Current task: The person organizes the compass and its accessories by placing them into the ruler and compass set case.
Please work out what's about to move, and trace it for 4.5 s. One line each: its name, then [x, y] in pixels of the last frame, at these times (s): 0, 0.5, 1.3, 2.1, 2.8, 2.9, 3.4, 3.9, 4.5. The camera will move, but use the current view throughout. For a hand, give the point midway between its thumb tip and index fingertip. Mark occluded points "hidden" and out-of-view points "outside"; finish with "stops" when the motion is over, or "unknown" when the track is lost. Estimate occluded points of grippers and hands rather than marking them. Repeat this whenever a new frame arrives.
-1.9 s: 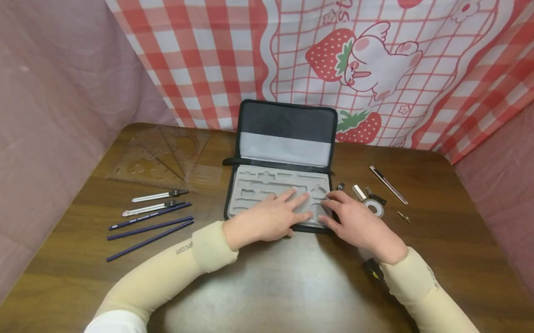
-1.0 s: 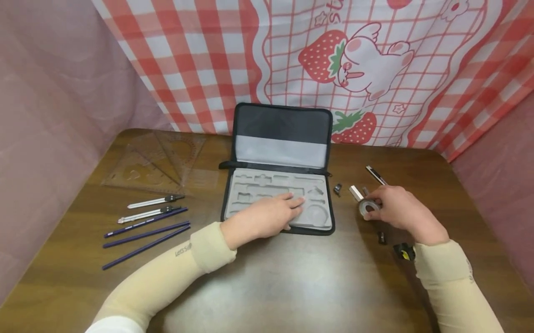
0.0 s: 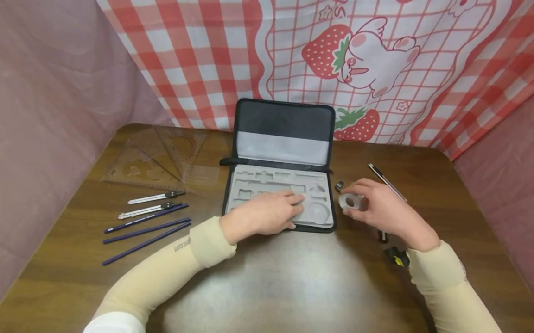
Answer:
white tape roll: [350, 202] [319, 210] [317, 211] [317, 212] [319, 213] [319, 214] [326, 215] stops
right hand: [349, 205] [318, 213] [320, 214] [329, 214] [333, 216] [332, 216] [362, 191] stops

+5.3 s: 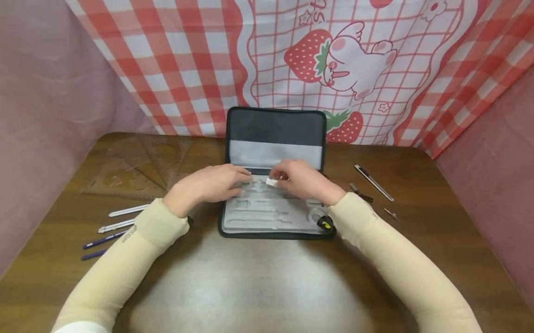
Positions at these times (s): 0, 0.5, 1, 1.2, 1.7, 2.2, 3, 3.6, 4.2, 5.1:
white eraser: [273, 182] [257, 185] [259, 184] [259, 185] [259, 183] stops
black pencil sharpener: [371, 236] [371, 236] [371, 236] [371, 236] [371, 236] [371, 236] [372, 237] [356, 226] [326, 207] [240, 196]
left hand: [253, 187] [251, 190] [257, 195] [257, 196] [256, 197] [254, 204] [250, 209] [253, 208] [252, 209] [244, 205]
right hand: [278, 181] [262, 185] [265, 184] [265, 184] [270, 185] [338, 198] [374, 237] [357, 228] [332, 211] [250, 198]

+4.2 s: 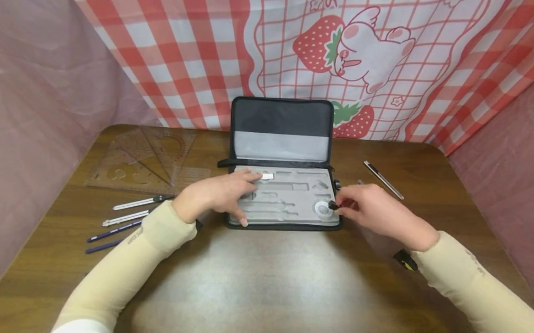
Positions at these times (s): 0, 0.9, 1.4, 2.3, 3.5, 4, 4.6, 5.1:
black pencil sharpener: [334, 205] [245, 193] stops
black angled compass adapter: [338, 185] [338, 185] [338, 185] hidden [334, 179] [326, 179] [318, 186] [319, 187]
left hand: [257, 206] [248, 202] [252, 198] [256, 197] [252, 194] [253, 194] [281, 184] [311, 202]
right hand: [340, 210] [255, 195] [256, 200] [307, 175] [339, 181] [333, 177] [324, 181] [323, 183]

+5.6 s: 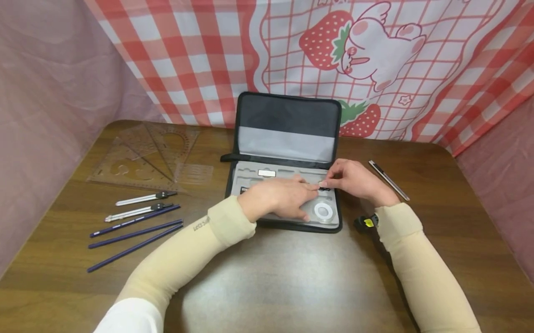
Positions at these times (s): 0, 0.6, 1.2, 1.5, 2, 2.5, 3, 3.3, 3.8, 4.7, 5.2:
silver and black pen-like rod: [389, 180] [389, 180] [389, 180] [389, 180] [389, 180] [389, 180] [389, 180] [389, 181] [385, 181] [316, 168] [297, 173]
right hand: [327, 184] [334, 182] [336, 186] [336, 186] [335, 185] [334, 184] [380, 171] [387, 178] [385, 182] [326, 169] [306, 174]

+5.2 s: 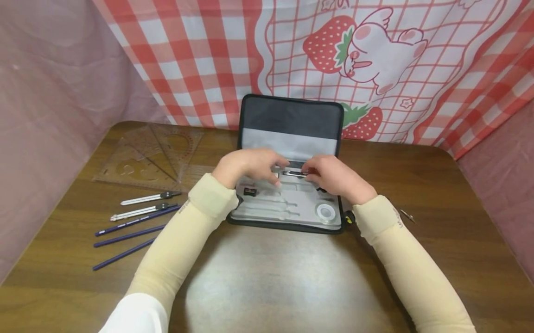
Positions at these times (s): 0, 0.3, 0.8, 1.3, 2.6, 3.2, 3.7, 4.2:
silver and black pen-like rod: [300, 174] [299, 173] [300, 175] [299, 174] [308, 178] [311, 178] stops
left hand: [290, 175] [292, 177] [296, 182] [297, 182] [292, 185] stops
right hand: [309, 175] [305, 175] [306, 174] [302, 173] [305, 174] [306, 174] [343, 169] [374, 186]

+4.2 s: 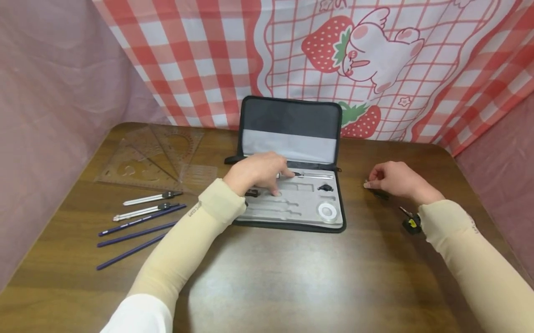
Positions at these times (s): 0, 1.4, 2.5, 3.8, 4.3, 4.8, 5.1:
small clear lead tube: [368, 185] [324, 195] [327, 197] [327, 197] [327, 197] hidden hidden
small flat black lead case: [380, 193] hidden hidden [376, 193] [360, 184] [307, 192] [285, 193]
left hand: [291, 186] [322, 202] [323, 207] [315, 195] [273, 195] [272, 193] [281, 192]
right hand: [373, 184] [328, 197] [337, 194] [378, 194] [362, 184] [317, 189] [296, 190]

